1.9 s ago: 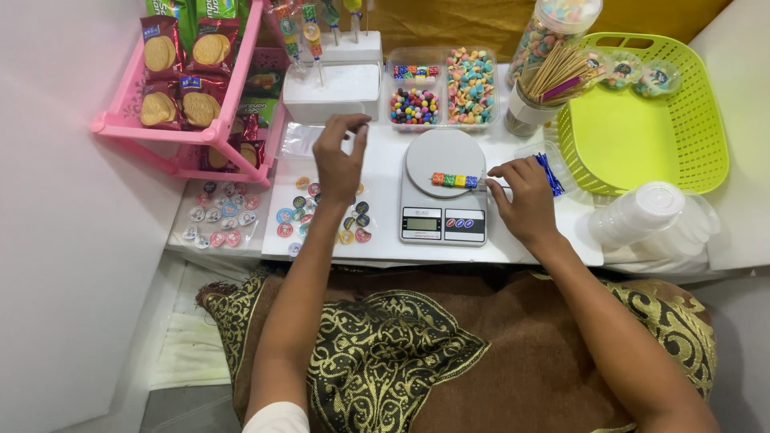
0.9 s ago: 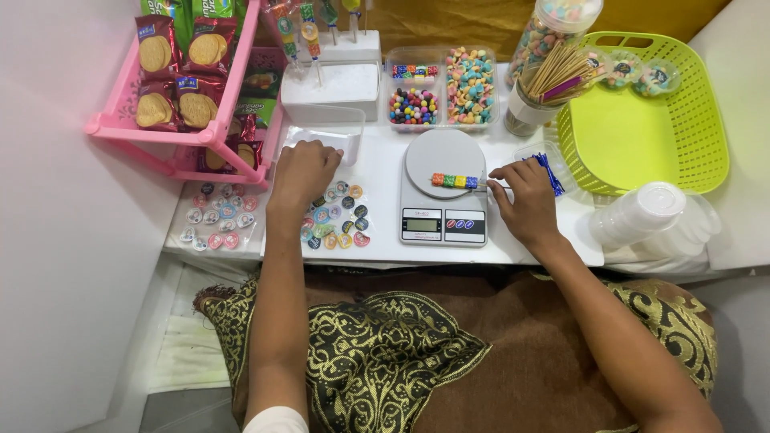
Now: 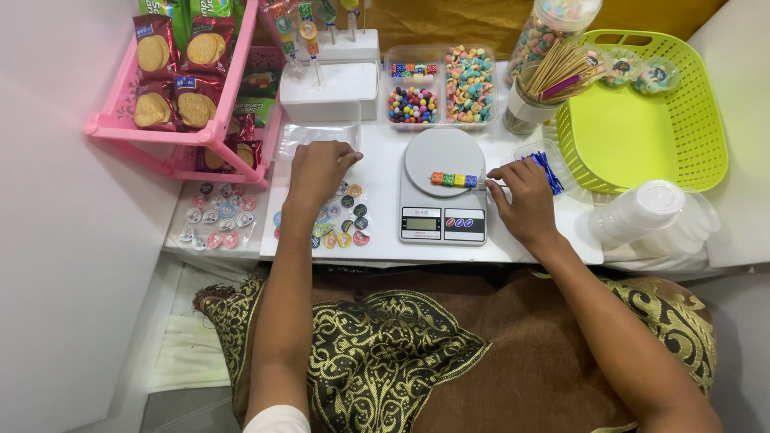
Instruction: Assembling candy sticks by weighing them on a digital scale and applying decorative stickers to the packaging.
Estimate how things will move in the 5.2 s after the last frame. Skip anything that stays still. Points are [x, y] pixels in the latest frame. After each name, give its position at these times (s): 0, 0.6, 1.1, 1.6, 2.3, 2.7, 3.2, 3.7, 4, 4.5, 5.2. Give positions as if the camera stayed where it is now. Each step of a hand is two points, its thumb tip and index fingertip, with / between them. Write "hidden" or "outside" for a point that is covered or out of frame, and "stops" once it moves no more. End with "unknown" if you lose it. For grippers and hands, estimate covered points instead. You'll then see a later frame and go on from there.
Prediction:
clear plastic candy bag: hidden [320, 139] [337, 138] [432, 157] [451, 190] [456, 195] [458, 182] [462, 177] stops
clear plastic candy bag: hidden hidden hidden hidden hidden hidden [413, 189] [391, 182] [394, 179] [347, 142] [324, 138]
left hand: [356, 155]/[353, 157] [351, 160]/[351, 152] [342, 134]/[344, 128] [423, 170]/[424, 164] [463, 198]/[465, 190] [453, 205]/[454, 194] [402, 204]/[412, 177] [375, 196]/[388, 177] [380, 199]/[391, 184] [350, 139]/[348, 128] [301, 136]/[302, 131]
right hand: [487, 177]/[490, 177] [486, 178]/[490, 178] [487, 179]/[488, 178] [487, 178]/[480, 174] [475, 192]/[480, 185] [479, 187]/[482, 191] [508, 170]/[507, 174] [513, 169]/[512, 173] [512, 170]/[510, 174] [514, 170]/[512, 174] [507, 174]/[506, 178]

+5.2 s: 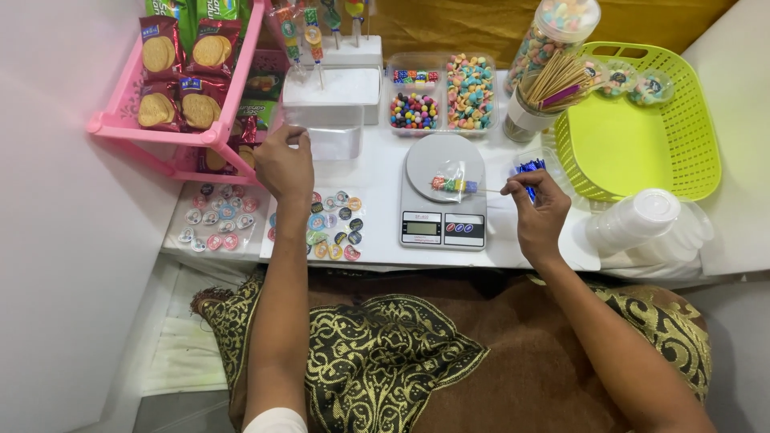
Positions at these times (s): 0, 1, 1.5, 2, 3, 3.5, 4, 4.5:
clear plastic candy bag: [461, 179] [460, 180] [464, 200] [467, 202] [468, 214] [468, 212] [471, 216] [466, 220]
left hand: [302, 139]/[303, 134] [330, 132]/[333, 129] [481, 204]/[487, 166] [485, 216]/[479, 198] [466, 206]/[461, 210] [474, 213]/[470, 204] [469, 230]/[481, 179] [452, 240]/[472, 195]
right hand: [507, 180]/[506, 184] [505, 181]/[504, 186] [478, 206]/[487, 208] [479, 208]/[492, 216] [467, 228]/[478, 200] [478, 218]/[480, 213] [478, 236]/[476, 204] [467, 238]/[460, 227]

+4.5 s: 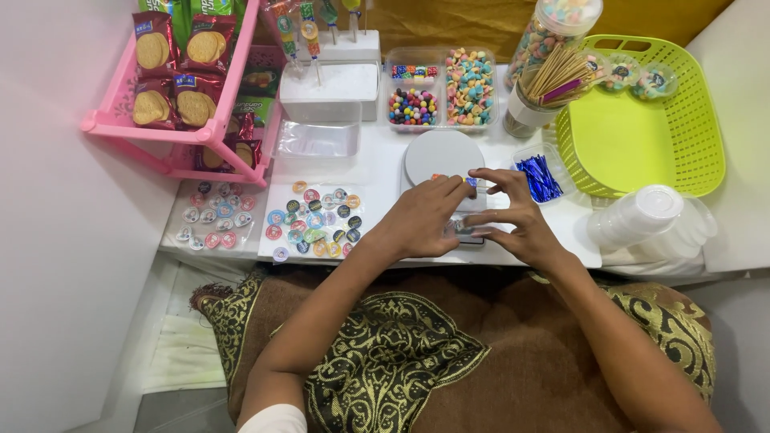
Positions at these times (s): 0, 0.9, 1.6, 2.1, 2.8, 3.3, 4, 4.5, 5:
clear plastic candy bag: [466, 215] [468, 199] [473, 179] [471, 178] [479, 189] [474, 188] [473, 209] [473, 196] [470, 202]
left hand: [452, 236]/[472, 190] [437, 218]/[471, 172] [446, 189]/[454, 186] [445, 189]/[438, 191] [458, 193]/[464, 190] [459, 196]/[472, 167] [462, 221]/[484, 189] [437, 207]/[474, 176] [446, 216]/[477, 181]
right hand: [467, 234]/[460, 223] [482, 226]/[476, 199] [507, 194]/[494, 185] [508, 200]/[488, 185] [488, 205]/[473, 192] [489, 207]/[475, 196] [470, 227]/[461, 211] [479, 207]/[478, 204] [477, 214]/[464, 206]

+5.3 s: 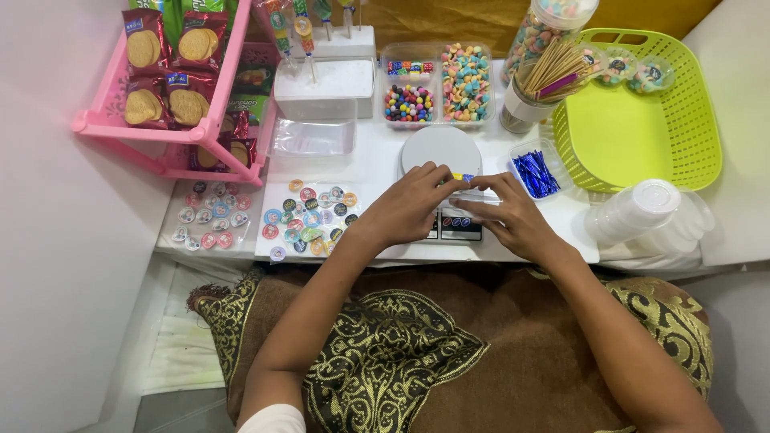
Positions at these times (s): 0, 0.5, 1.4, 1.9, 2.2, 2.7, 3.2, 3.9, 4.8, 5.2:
skewer with colorful cube beads: [458, 177] [458, 177] [455, 179] [477, 170] [471, 177] [455, 183] [448, 184] [434, 187] [440, 178] [439, 174]
clear plastic candy bag: [467, 201] [466, 202] [436, 177] [429, 168] [433, 172] [447, 183] [448, 182] [444, 183] [441, 180] [445, 176]
left hand: [422, 206]/[465, 185] [436, 215]/[467, 186] [390, 188]/[422, 157] [382, 183]/[410, 147] [390, 185]/[419, 152] [420, 194]/[447, 165] [447, 192]/[454, 167] [442, 191]/[445, 154] [398, 173]/[398, 156] [406, 167]/[404, 158]
right hand: [472, 215]/[456, 204] [465, 220]/[457, 212] [491, 187]/[491, 184] [514, 173]/[515, 177] [507, 178]/[508, 180] [491, 184]/[491, 184] [482, 190]/[485, 184] [480, 189]/[479, 186] [494, 181]/[493, 180] [491, 179]/[492, 179]

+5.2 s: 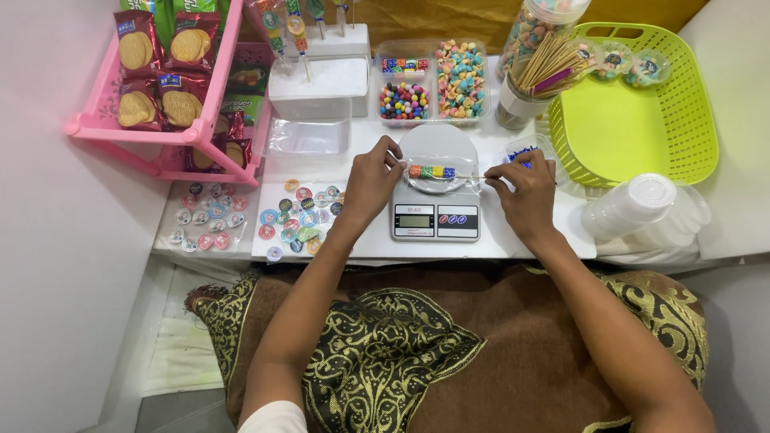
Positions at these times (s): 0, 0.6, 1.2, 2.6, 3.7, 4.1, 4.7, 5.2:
left hand: [401, 166]/[399, 157] [416, 175]/[421, 165] [417, 175]/[419, 164] [422, 174]/[424, 164] [429, 179]/[429, 165] [432, 179]/[431, 169] [439, 182]/[443, 165] [439, 182]/[440, 169]

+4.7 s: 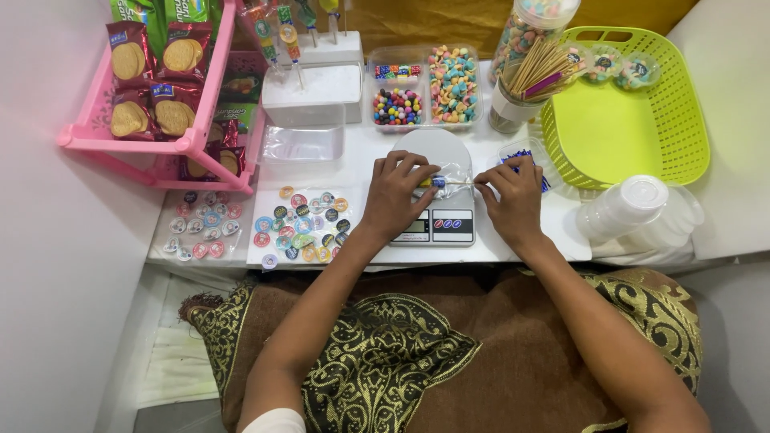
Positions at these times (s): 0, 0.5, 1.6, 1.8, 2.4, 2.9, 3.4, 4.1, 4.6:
left hand: [434, 188]/[437, 171] [434, 188]/[434, 175] [384, 181]/[382, 161] [388, 179]/[391, 167] [396, 173]/[394, 162] [408, 167]/[411, 153] [440, 190]/[445, 173] [441, 193]/[448, 169] [434, 199]/[440, 182]
right hand: [478, 182]/[477, 181] [476, 183]/[474, 183] [485, 184]/[480, 177] [483, 185]/[480, 181] [482, 178]/[480, 178] [482, 177]/[480, 176] [478, 178]/[476, 179] [477, 177]/[475, 175] [452, 201]/[447, 187]

